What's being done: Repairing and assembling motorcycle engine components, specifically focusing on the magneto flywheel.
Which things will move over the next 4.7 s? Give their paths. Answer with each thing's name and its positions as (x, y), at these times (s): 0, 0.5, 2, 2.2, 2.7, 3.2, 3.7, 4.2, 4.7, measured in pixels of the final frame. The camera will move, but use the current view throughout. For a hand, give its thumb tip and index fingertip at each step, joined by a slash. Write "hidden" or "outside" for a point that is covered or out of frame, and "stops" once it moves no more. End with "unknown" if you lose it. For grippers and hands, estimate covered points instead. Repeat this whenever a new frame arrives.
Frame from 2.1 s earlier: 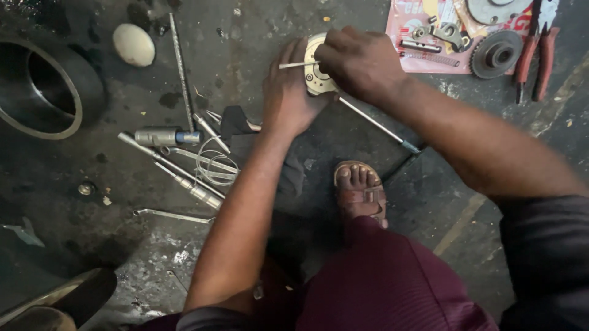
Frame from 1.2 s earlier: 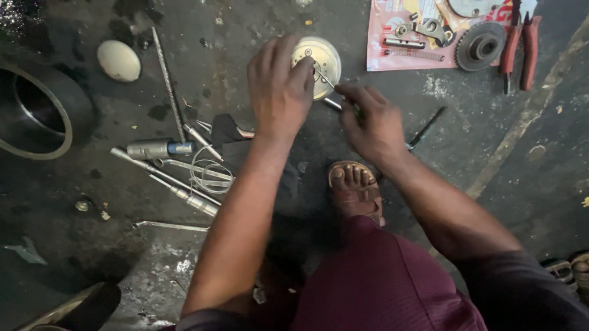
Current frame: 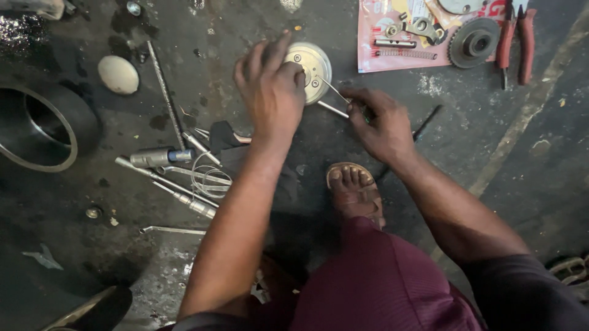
small thin screwdriver: (345, 97) (348, 99) (322, 92) (321, 92) (324, 92) (318, 93) (324, 94) (321, 92) (319, 93)
left hand: (301, 74)/(295, 71) (301, 73)/(298, 68) (296, 76)/(281, 53) stops
right hand: (354, 107)/(346, 90) (355, 107)/(348, 89) (324, 105)/(320, 88) (323, 104)/(319, 86) (326, 106)/(323, 86) (322, 107)/(318, 88) (324, 106)/(323, 87) (324, 107)/(319, 87) (324, 104)/(317, 87)

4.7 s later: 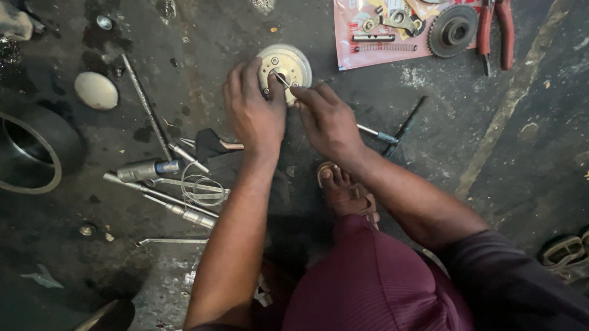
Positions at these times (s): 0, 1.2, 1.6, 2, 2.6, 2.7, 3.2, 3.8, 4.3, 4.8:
small thin screwdriver: (297, 95) (300, 91) (300, 91) (305, 93) (303, 93) (302, 92) (303, 88) stops
right hand: (303, 106)/(294, 89) (304, 103)/(296, 85) (305, 104)/(300, 88) (312, 105)/(306, 88) (306, 106)/(302, 90) (304, 106)/(300, 89) (309, 101)/(301, 86) (308, 100)/(299, 85) (307, 95)/(304, 82) (312, 98)/(307, 85)

